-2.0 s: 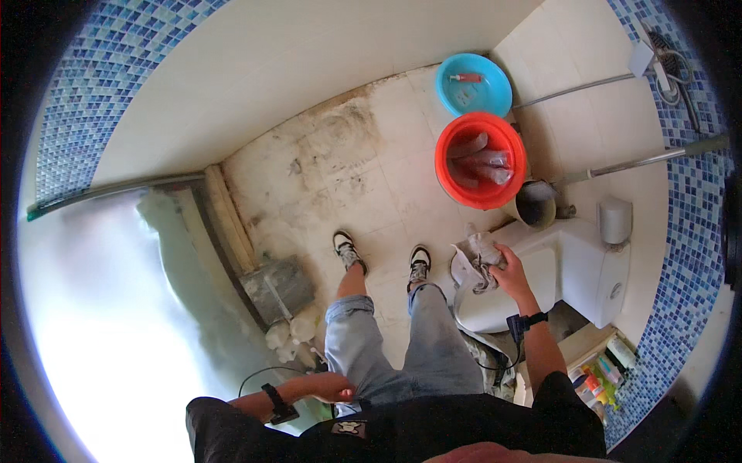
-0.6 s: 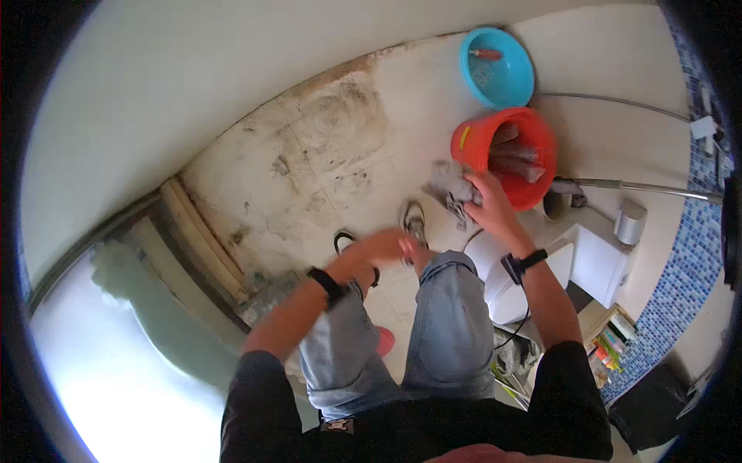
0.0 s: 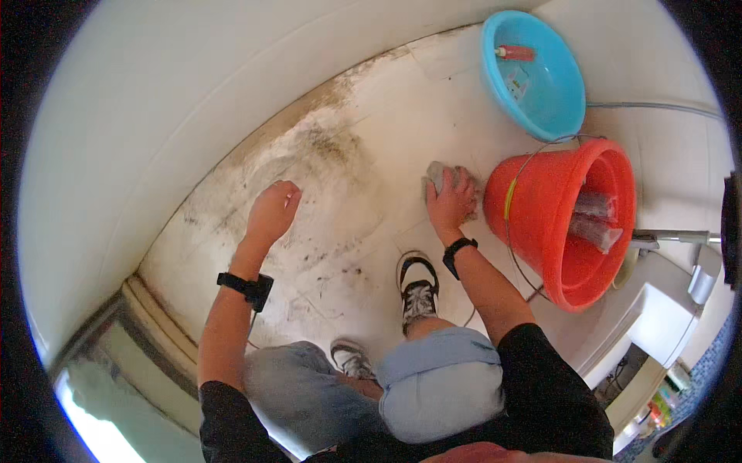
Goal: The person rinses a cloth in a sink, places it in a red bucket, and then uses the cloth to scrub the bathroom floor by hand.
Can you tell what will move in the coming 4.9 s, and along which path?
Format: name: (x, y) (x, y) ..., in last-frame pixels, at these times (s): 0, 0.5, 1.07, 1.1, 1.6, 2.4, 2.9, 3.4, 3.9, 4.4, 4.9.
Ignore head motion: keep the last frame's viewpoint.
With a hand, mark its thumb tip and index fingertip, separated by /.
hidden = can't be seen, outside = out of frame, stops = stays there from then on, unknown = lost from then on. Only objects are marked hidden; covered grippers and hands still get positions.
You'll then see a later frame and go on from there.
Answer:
grey cleaning cloth: (445, 185) (440, 73) (416, 69) (407, 73) (424, 60) (303, 116) (405, 76) (291, 130) (353, 101) (278, 139) (375, 84)
left hand: (298, 195)/(295, 196) (280, 204)/(278, 203) (267, 219)/(266, 218) (274, 214)/(273, 213) (265, 223)/(263, 222) (256, 237)/(255, 237) (250, 257)/(249, 258) (239, 245)/(241, 247) (243, 262)/(242, 262) (254, 254)/(255, 254) (249, 267)/(250, 271)
right hand: (431, 187)/(450, 170) (425, 73)/(442, 63) (402, 66)/(411, 55) (391, 74)/(397, 62) (401, 60)/(405, 48) (298, 130)/(294, 123) (400, 77)/(413, 60) (290, 128)/(291, 117) (356, 96)/(356, 77) (281, 133)/(283, 128) (370, 75)/(374, 71)

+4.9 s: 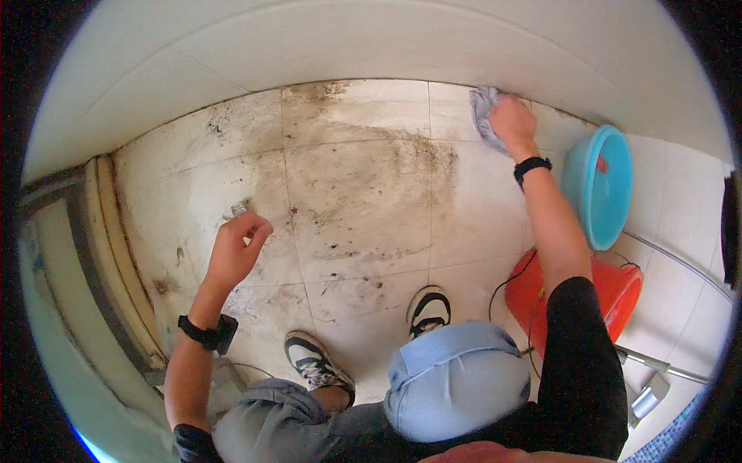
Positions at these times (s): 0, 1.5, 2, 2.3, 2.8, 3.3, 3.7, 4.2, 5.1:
grey cleaning cloth: (490, 116) (288, 109) (425, 112) (364, 107) (228, 127) (433, 111) (458, 159) (305, 170) (348, 139)
left hand: (268, 226)/(264, 230) (225, 236)/(229, 240) (211, 234)/(213, 236) (203, 234)/(208, 236) (204, 253)/(208, 254) (255, 238)/(255, 239) (268, 221)/(268, 225) (264, 233)/(266, 235) (226, 223)/(230, 218)
right hand: (494, 105)/(496, 104) (287, 107)/(292, 100) (427, 104)/(429, 88) (368, 98)/(369, 83) (235, 118)/(232, 112) (441, 109)/(434, 90) (456, 160)/(468, 141) (318, 168)/(313, 157) (373, 130)/(372, 124)

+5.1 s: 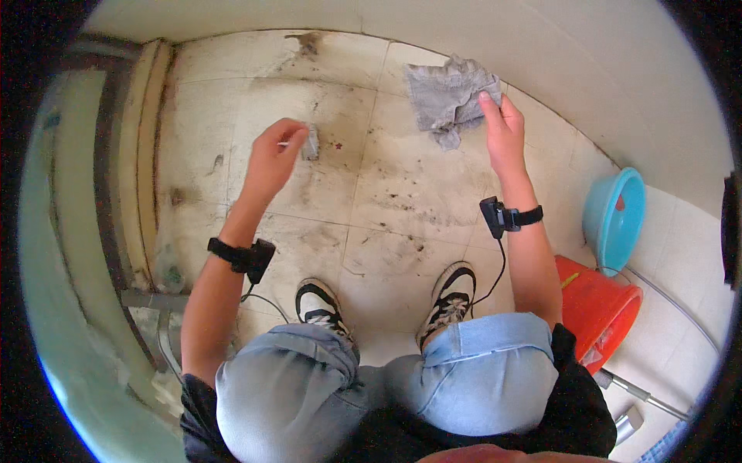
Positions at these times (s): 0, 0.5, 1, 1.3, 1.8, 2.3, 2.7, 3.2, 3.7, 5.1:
grey cleaning cloth: (450, 98) (401, 49) outside (354, 57) (346, 109) (350, 94) (351, 89) (353, 85) (386, 125) (372, 142)
left hand: (302, 133)/(304, 132) (323, 39)/(338, 37) unknown
right hand: (478, 98)/(472, 95) outside outside outside (487, 66)/(477, 71) (378, 127)/(374, 102) (377, 137)/(369, 105) (392, 143)/(381, 115) (437, 178)/(422, 156) (430, 201)/(432, 175)

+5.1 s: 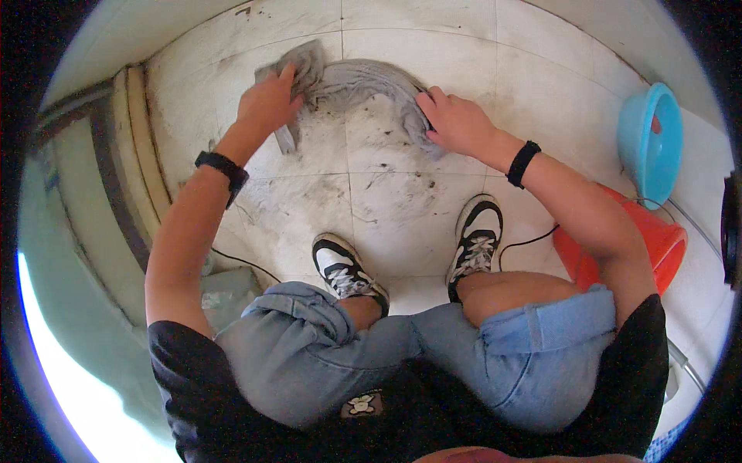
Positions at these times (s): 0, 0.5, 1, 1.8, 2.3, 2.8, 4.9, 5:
grey cleaning cloth: (354, 83) (364, 113) (368, 125) (383, 112) (397, 196) (393, 180) (457, 79) (456, 78)
left hand: (299, 98)/(293, 64) (353, 137)/(330, 93) (335, 141)/(325, 115) (321, 119)/(321, 106) (312, 117)/(310, 106) (301, 119)/(302, 111) (245, 112)/(243, 108) (246, 112)/(245, 107)
right hand: (433, 132)/(428, 103) (393, 136)/(398, 100) (410, 136)/(358, 114) (412, 130)/(384, 107) (422, 216)/(404, 207) (405, 193)/(392, 193) (484, 85)/(474, 61) (483, 78)/(474, 53)

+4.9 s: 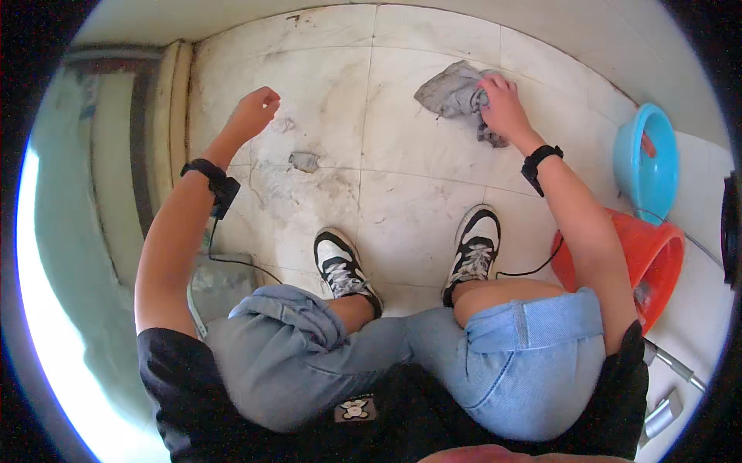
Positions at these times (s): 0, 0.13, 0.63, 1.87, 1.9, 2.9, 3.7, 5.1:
grey cleaning cloth: (465, 98) (464, 97) (453, 84) (435, 81) (436, 82) (563, 106) (517, 62) (339, 23)
left hand: (278, 103)/(276, 100) (279, 103)/(278, 100) (318, 86)/(317, 85) (408, 72)/(410, 74) (413, 83)/(408, 78) (335, 94)/(341, 71) (300, 106)/(302, 90) (253, 102)/(243, 92)
right hand: (488, 105)/(480, 83) (487, 99)/(480, 76) (479, 68)/(458, 59) (460, 36)/(438, 49) (465, 38)/(439, 52) (566, 94)/(584, 92) (514, 67)/(531, 44) (347, 27)/(346, 3)

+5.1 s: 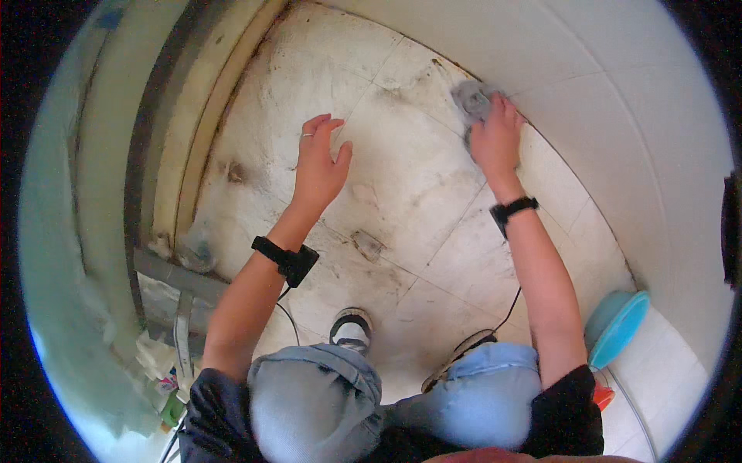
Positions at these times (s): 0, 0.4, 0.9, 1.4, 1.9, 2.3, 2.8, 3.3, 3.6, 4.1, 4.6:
grey cleaning cloth: (477, 110) (383, 72) (487, 132) (566, 241) (558, 245) (486, 169) (474, 188) (554, 261) (516, 240) (485, 219) (483, 230)
left hand: (346, 145)/(340, 124) (333, 125)/(323, 101) (339, 146)/(332, 124) (407, 150)/(408, 126) (388, 157)/(394, 134) (365, 160)/(367, 137) (365, 176)/(367, 152) (412, 176)/(421, 156) (409, 197)/(420, 176) (450, 223)/(459, 199) (459, 275)/(495, 244)
right hand: (481, 121)/(497, 96) (378, 73)/(369, 53) (496, 146)/(471, 129) (560, 255)/(575, 239) (544, 247)/(570, 248) (474, 178)/(492, 152) (468, 204)/(452, 195) (543, 261)/(567, 254) (507, 252)/(534, 231) (469, 246)/(478, 212) (490, 248)/(507, 218)

